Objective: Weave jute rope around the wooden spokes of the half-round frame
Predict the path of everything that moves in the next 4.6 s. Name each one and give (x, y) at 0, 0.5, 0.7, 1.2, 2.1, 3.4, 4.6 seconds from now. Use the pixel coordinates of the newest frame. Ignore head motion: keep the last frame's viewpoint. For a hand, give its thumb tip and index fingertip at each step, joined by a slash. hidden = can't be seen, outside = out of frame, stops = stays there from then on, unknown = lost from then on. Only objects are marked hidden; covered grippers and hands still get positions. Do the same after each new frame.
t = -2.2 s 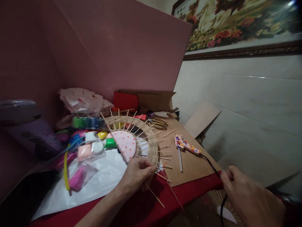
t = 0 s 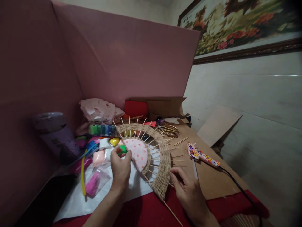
half-round woven frame with wooden spokes: (148, 152) (147, 151) (145, 147) (138, 141) (138, 146) (137, 149) (140, 142)
jute rope strand: (170, 173) (169, 173) (169, 172) (169, 166) outside (201, 200) (198, 195)
left hand: (131, 149)/(124, 146) (145, 155)/(145, 153) (142, 154)/(143, 150) (136, 146)/(135, 141) (133, 148)/(133, 144) (131, 148)/(134, 145) (130, 135)/(127, 138)
right hand: (172, 174)/(169, 175) (171, 173)/(168, 174) (171, 174)/(169, 175) (173, 171)/(170, 168) (170, 169)/(167, 171) (166, 152)/(167, 155) (162, 159)/(163, 162)

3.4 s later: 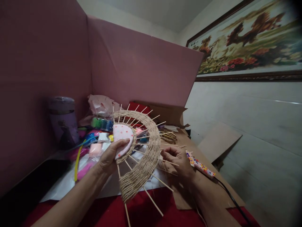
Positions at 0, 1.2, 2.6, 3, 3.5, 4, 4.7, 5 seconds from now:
jute rope strand: (193, 202) (190, 201) (186, 201) (186, 202) stops
left hand: (130, 142)/(133, 139) (129, 131)/(126, 134) (119, 169)/(119, 171) (123, 168)/(122, 171) stops
right hand: (162, 151)/(163, 155) (157, 160)/(158, 163) (159, 156)/(162, 160) (158, 157)/(160, 161) (157, 158)/(160, 162) (158, 158)/(160, 162) stops

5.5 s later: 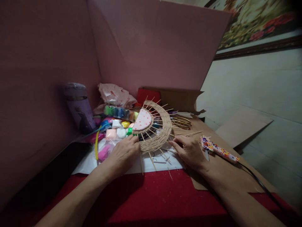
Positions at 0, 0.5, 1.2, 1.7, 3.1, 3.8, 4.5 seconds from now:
floral hot glue gun: (215, 148) (215, 148) (213, 144) (218, 140) (153, 156) stops
jute rope strand: (202, 184) (192, 176) stops
right hand: (171, 142)/(174, 147) (215, 137)/(210, 132) (218, 146)/(212, 138) (211, 147)/(209, 152) (152, 163)/(155, 171) (153, 163)/(155, 172) (153, 164)/(157, 173)

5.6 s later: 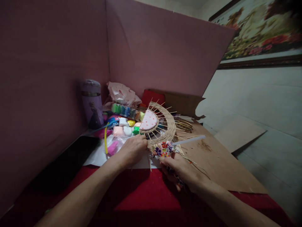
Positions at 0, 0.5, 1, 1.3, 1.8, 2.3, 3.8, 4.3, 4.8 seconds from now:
floral hot glue gun: (166, 153) (166, 153) (180, 143) (216, 135) (213, 142) (203, 143) (208, 148) stops
left hand: (145, 147)/(144, 150) (144, 146)/(144, 150) (144, 146)/(144, 150) (144, 146)/(144, 150) (145, 145)/(145, 150) (145, 147)/(144, 150) (131, 139)/(135, 140) (135, 145)/(137, 142) unknown
right hand: (160, 160)/(166, 170) (160, 159)/(166, 170) (175, 147)/(172, 153) (206, 140)/(210, 146) (211, 146)/(211, 141) (203, 143)/(201, 140) (154, 155)/(147, 150) stops

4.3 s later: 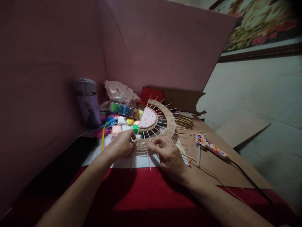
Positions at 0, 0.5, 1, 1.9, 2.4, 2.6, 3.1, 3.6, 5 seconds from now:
right hand: (156, 152)/(147, 147) (155, 153)/(146, 148) (157, 151)/(149, 146) (163, 147)/(159, 146) (159, 147)/(158, 147) (159, 146)/(158, 147) (159, 146)/(158, 147) (161, 152)/(160, 153) (162, 153)/(160, 155)

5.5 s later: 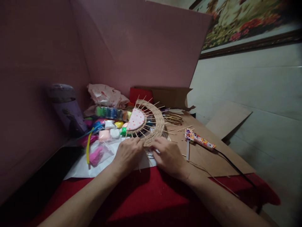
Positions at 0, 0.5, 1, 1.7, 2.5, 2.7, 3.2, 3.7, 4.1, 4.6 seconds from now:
floral hot glue gun: (196, 139) (194, 137) (208, 126) (161, 150) (160, 149) (160, 149) (160, 150) (161, 150) (180, 135) (197, 135)
right hand: (154, 149)/(152, 150) (198, 141)/(195, 138) (201, 132)/(201, 133) (157, 160)/(164, 161) (157, 161)/(163, 159) (157, 162)/(162, 159) (157, 162)/(163, 160) (158, 162)/(164, 161) (174, 145)/(180, 152) (197, 137)/(199, 135)

